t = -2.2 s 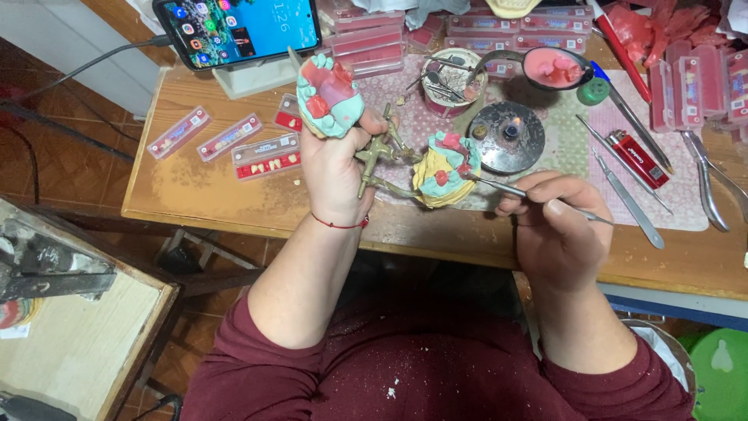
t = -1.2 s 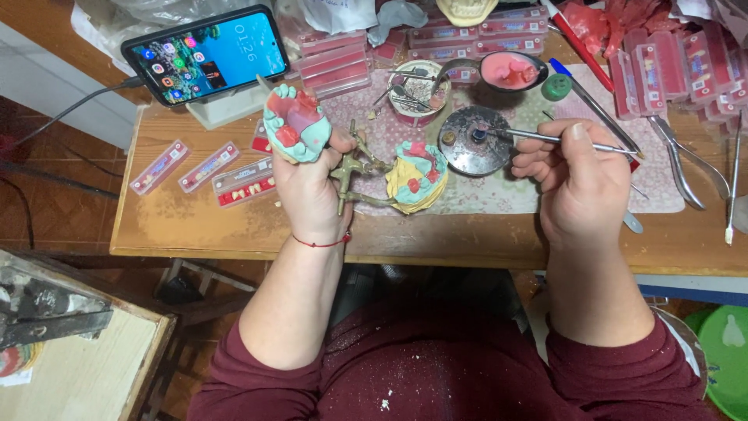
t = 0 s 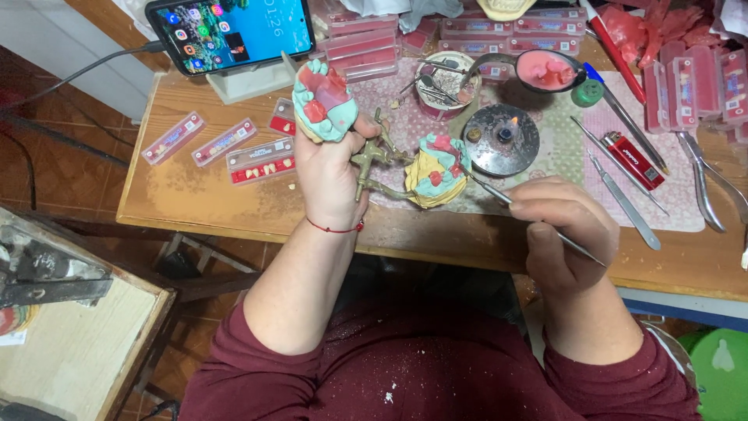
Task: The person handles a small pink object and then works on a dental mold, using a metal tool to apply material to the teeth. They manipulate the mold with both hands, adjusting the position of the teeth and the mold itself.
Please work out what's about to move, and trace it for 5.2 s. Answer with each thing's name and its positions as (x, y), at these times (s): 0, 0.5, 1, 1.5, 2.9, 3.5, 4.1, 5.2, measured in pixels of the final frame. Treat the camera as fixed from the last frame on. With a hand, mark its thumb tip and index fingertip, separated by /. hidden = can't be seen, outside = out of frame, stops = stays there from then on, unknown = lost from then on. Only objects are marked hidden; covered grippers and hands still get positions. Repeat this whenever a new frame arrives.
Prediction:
dental casts on a brass hinged articulator: (376, 150) (376, 149) (383, 147) (393, 154) (383, 159) (371, 156) (369, 152) (372, 149)
slim metal wax spatula: (535, 218) (525, 226) (676, 123) (668, 140) (564, 183) stops
left hand: (357, 137)/(342, 90) (357, 137)/(343, 95) (365, 133)/(344, 85) (385, 126)/(366, 69) (360, 160)/(358, 70) (358, 157)/(359, 88) (356, 149)/(353, 91) (354, 142)/(355, 77)
right hand: (538, 218)/(522, 206) (525, 229)/(512, 218) (674, 105)/(646, 109) (692, 130)/(660, 116) (375, 282)/(376, 271) (268, 206)/(284, 199) (311, 227)/(318, 224) (383, 232)/(398, 226)

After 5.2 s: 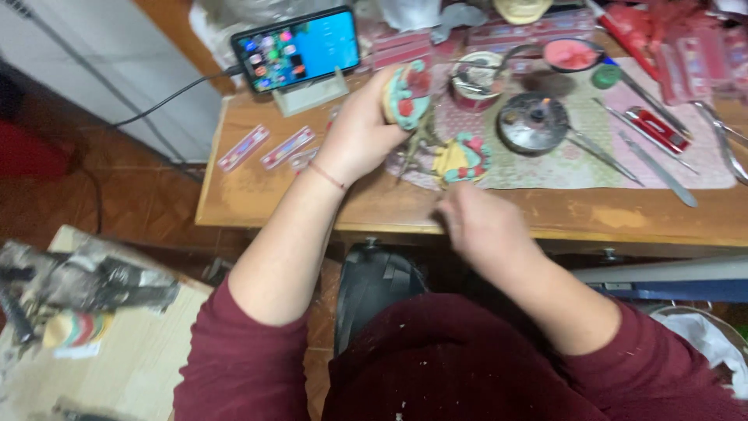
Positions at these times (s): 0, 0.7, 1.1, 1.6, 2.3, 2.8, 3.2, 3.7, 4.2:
tiny cream artificial tooth: hidden (571, 165) (569, 165) (565, 168) (477, 180) stops
left hand: (415, 127)/(415, 71) (415, 110)/(405, 70) stops
right hand: (442, 206)/(455, 199) (578, 167)/(580, 159) (584, 168)/(579, 161) (565, 173)/(568, 154) (484, 187)/(483, 173) (483, 187)/(478, 172) (486, 189)/(479, 172) (483, 187)/(482, 175) (477, 191)/(480, 177)

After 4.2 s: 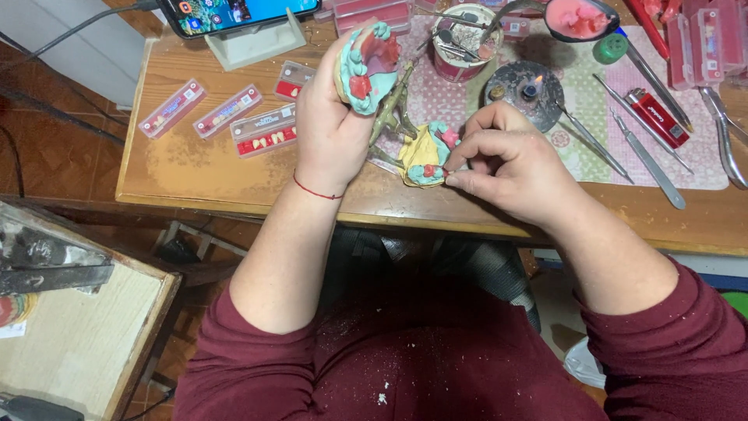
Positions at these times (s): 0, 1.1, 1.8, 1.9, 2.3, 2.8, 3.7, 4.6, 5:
dental casts on a brass hinged articulator: (397, 116) (397, 117) (396, 116) (396, 116) (396, 117) (396, 117) (405, 125) (455, 166) (458, 168)
left hand: (384, 81)/(369, 30) (386, 82)/(370, 32) (388, 82)/(368, 30) (388, 82)/(368, 31) (388, 82)/(368, 30) (389, 82)/(368, 33) (393, 79)/(386, 21) (451, 124)/(459, 112) (451, 126)/(455, 113)
right hand: (448, 184)/(452, 167) (455, 180)/(453, 168) (456, 178)/(453, 167) (455, 177)/(453, 167) (451, 178)/(451, 165) (453, 179)/(452, 166) (445, 212)/(454, 112) (461, 235)/(478, 94) (460, 234)/(474, 105)

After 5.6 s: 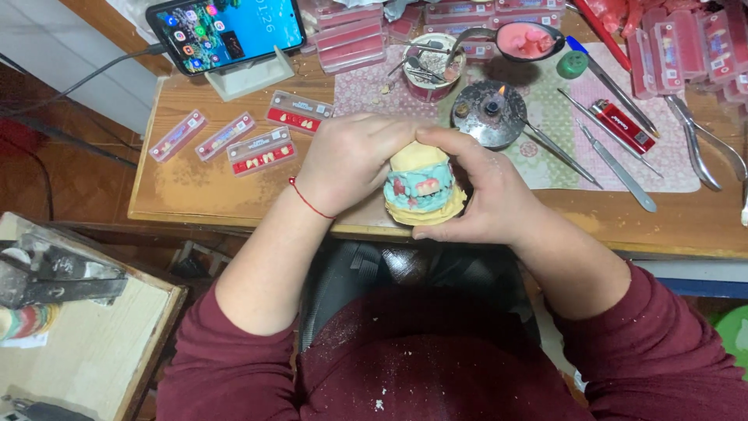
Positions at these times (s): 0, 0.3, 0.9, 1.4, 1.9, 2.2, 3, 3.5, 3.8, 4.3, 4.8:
dental casts on a brass hinged articulator: (422, 182) (420, 173) (387, 138) (382, 130) stops
left hand: (412, 148)/(429, 128) (410, 140)/(420, 119) (374, 96)/(369, 62) (359, 121)/(336, 80) (411, 206)/(402, 186) (411, 206)/(402, 189) (408, 201)/(405, 189) (410, 201)/(405, 189) (408, 200)/(406, 189) (377, 189)/(341, 175) (391, 110)/(358, 52)
right hand: (419, 233)/(423, 136) (422, 223)/(441, 104) (417, 206)/(409, 144) (419, 203)/(407, 146) (418, 202)/(408, 145) (418, 203)/(409, 145) (416, 199)/(409, 144) (414, 199)/(409, 142) (416, 200)/(409, 143) (417, 201)/(409, 144) (415, 211)/(410, 131)

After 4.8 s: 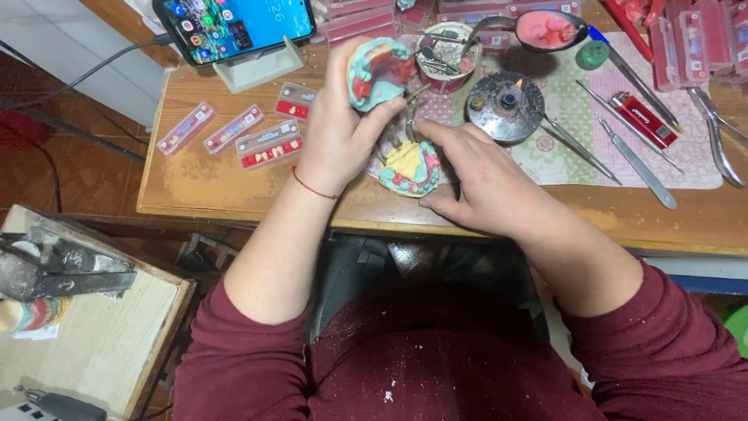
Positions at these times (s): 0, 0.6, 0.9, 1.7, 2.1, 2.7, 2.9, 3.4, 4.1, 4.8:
dental casts on a brass hinged articulator: (395, 122) (420, 170) (423, 173) (428, 178) (439, 180) (329, 129) (289, 124) (413, 151) (451, 142) (437, 127)
slim metal wax spatula: (581, 149) (581, 149) (581, 149) (581, 149) (581, 149) (581, 149) (581, 149) (581, 149) (581, 143) (581, 104)
left hand: (402, 100)/(368, 40) (426, 144)/(420, 97) (424, 146)/(425, 104) (426, 153)/(448, 116) (389, 184)/(447, 96) (364, 201)/(312, 77) (341, 191)/(232, 69) (422, 210)/(388, 98) (445, 199)/(428, 108) (441, 184)/(403, 101)
right hand: (427, 203)/(422, 121) (424, 231)/(447, 105) (427, 236)/(441, 116) (440, 229)/(451, 127) (459, 227)/(446, 122) (435, 216)/(427, 153) (356, 277)/(343, 194) (538, 264)/(600, 189) (603, 160)/(601, 155) (595, 88)/(573, 89)

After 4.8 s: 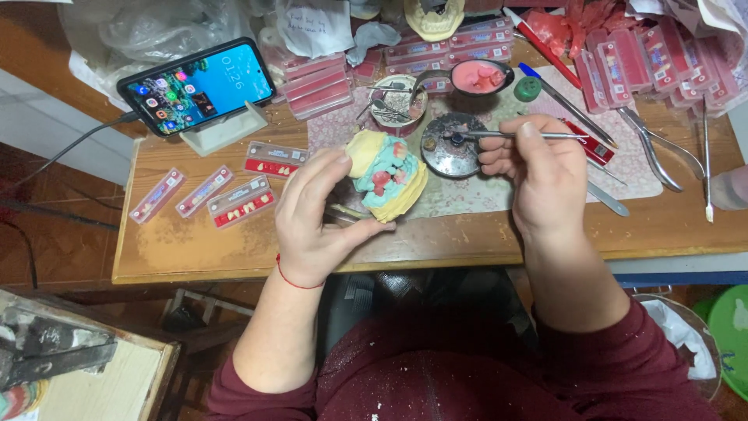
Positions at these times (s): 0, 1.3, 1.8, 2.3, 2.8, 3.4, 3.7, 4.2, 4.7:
slim metal wax spatula: (521, 134) (566, 104) (533, 124) (531, 126) (516, 164) (505, 179) (504, 180) (512, 175) (510, 192)
right hand: (523, 126)/(506, 127) (571, 89)/(549, 91) (562, 105)/(535, 110) (557, 109)/(529, 114) (540, 144)/(510, 162) (513, 175)/(487, 178) (512, 177)/(486, 179) (522, 174)/(495, 175) (516, 191)/(485, 190)

